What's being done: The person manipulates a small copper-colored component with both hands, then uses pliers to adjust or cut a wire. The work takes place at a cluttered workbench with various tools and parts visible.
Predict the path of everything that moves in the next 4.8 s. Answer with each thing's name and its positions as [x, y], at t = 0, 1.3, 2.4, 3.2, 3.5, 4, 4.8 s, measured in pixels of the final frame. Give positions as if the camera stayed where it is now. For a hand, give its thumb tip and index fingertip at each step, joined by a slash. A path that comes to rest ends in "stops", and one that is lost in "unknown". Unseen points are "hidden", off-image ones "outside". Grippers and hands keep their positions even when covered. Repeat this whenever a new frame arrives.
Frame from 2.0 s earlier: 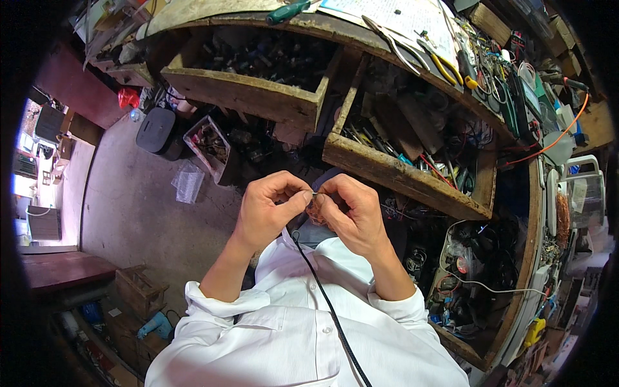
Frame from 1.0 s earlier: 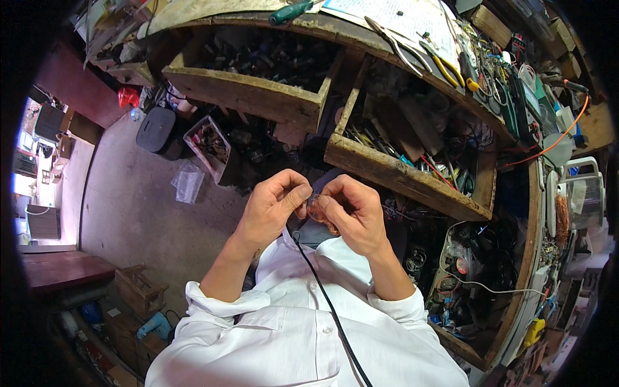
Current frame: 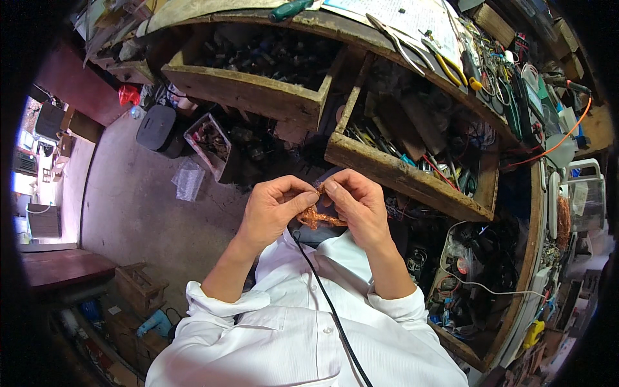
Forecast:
small twisted copper wire strand: [314, 216] [309, 212] [308, 208] [287, 180] [289, 193] [301, 203] [297, 194]
left hand: [313, 196]/[316, 193] [302, 188]/[306, 190] [298, 185]/[307, 180] [257, 155]/[270, 153] [314, 199]/[310, 188] [307, 193]/[311, 189] [298, 190]/[308, 183]
right hand: [330, 184]/[323, 189] [327, 185]/[329, 190] [326, 179]/[322, 181] [318, 193]/[312, 182] [321, 191]/[315, 181] [320, 198]/[318, 187] [330, 187]/[328, 183]

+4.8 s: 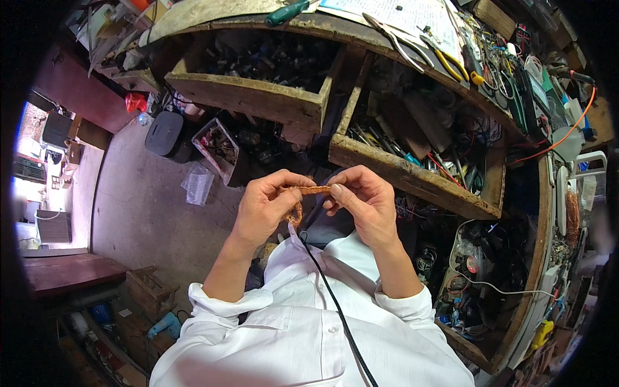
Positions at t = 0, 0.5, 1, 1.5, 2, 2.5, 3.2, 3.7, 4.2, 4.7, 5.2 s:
small twisted copper wire strand: [300, 195] [304, 181] [301, 187] [298, 198] [299, 186] [294, 199] [293, 196] [302, 197] [301, 194] [295, 201] [295, 200]
left hand: [301, 192]/[311, 185] [288, 180]/[293, 178] [294, 185]/[295, 180] [300, 195]/[304, 186] [293, 185]/[292, 182] [309, 198]/[308, 190] [308, 197]/[309, 191] [298, 190]/[299, 198] [306, 194]/[303, 186] [313, 198]/[311, 196] [311, 192]/[311, 191]
right hand: [332, 188]/[330, 184] [388, 163]/[385, 160] [376, 168]/[374, 158] [327, 198]/[328, 189] [351, 183]/[350, 177] [318, 199]/[320, 193] [318, 198]/[320, 191] [314, 206]/[311, 198] [314, 202]/[319, 190] [320, 203]/[322, 197] [320, 197]/[315, 196]

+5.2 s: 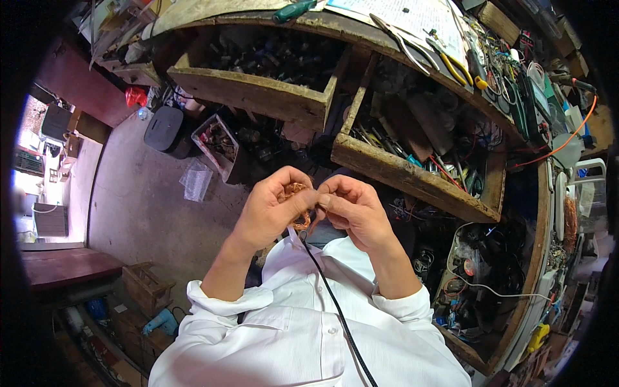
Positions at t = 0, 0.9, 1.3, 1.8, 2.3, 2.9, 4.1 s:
small twisted copper wire strand: [298, 198] [293, 199] [297, 216] [293, 203] [291, 204] [294, 208] [313, 172]
left hand: [314, 191]/[314, 190] [317, 206]/[312, 197] [316, 199]/[314, 197] [307, 196]/[308, 193] [307, 196]/[307, 189] [307, 190]/[309, 187] [284, 149]/[314, 143]
right hand: [323, 197]/[318, 195] [324, 198]/[325, 188] [326, 199]/[324, 192] [326, 195]/[323, 188] [324, 206]/[328, 200] [320, 198]/[321, 190] [311, 186]/[316, 152]

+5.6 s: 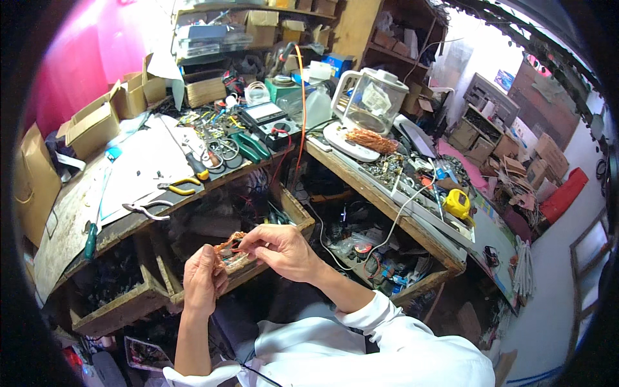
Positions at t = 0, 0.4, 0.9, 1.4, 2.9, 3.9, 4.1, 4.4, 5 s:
small twisted copper wire strand: [230, 248] [250, 233] [241, 238] [242, 235] [248, 266] hidden hidden hidden hidden
large copper wire bundle: [371, 141] [371, 141] [366, 136] [369, 115] [237, 261] [234, 261] [234, 264] [230, 265] [216, 257]
left hand: [209, 245]/[218, 261] [234, 233]/[243, 232] [233, 230]/[240, 232] [233, 230]/[240, 232] [236, 275]/[223, 256] [239, 279]/[225, 267] [240, 278]/[228, 264] [239, 279]/[227, 255] [226, 273]/[215, 246]
right hand: [255, 246]/[242, 243] [278, 226]/[276, 224] [373, 146]/[381, 133] [377, 125]/[386, 114] [246, 253]/[221, 231] [228, 243]/[228, 248] [227, 247]/[227, 250] [234, 250]/[227, 245] [232, 260]/[216, 250]

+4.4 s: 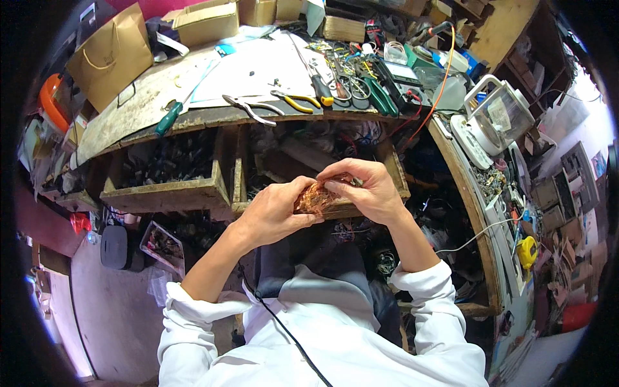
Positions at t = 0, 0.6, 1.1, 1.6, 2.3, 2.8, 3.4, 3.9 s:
large copper wire bundle: [314, 198] [308, 184] [307, 176] [318, 186] [312, 181] [305, 219] [313, 210] [433, 123]
left hand: [317, 216]/[316, 187] [308, 204]/[310, 173] [303, 202]/[298, 166] [308, 195]/[318, 192] [310, 190]/[314, 196] [311, 240]/[319, 223] [321, 225]/[324, 197] [298, 181]/[300, 177]
right hand: [329, 185]/[324, 177] [324, 194]/[316, 176] [316, 207]/[318, 198] [317, 201]/[326, 176] [317, 207]/[322, 203] [314, 228]/[299, 202] [323, 227]/[323, 201] [445, 135]/[456, 127]

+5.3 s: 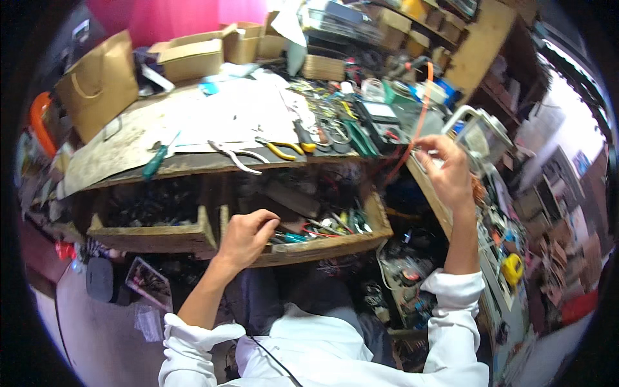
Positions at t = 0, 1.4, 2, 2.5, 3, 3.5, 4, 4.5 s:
small copper coil component: [259, 127] [240, 189] [239, 205] [243, 208] [244, 210] [244, 208] [246, 205] [251, 207]
left hand: [275, 224]/[276, 221] [245, 206]/[240, 198] [234, 212]/[233, 200] [236, 210]/[242, 209] [236, 210]/[245, 217] [234, 206]/[247, 218] [238, 206]/[242, 209] [249, 216]/[249, 209]
right hand: [419, 154]/[420, 143] [256, 192]/[255, 186] [252, 211]/[249, 207] [250, 206]/[249, 209] [249, 204]/[247, 208] [250, 204]/[247, 210] [251, 202]/[252, 207] [251, 204]/[255, 209]

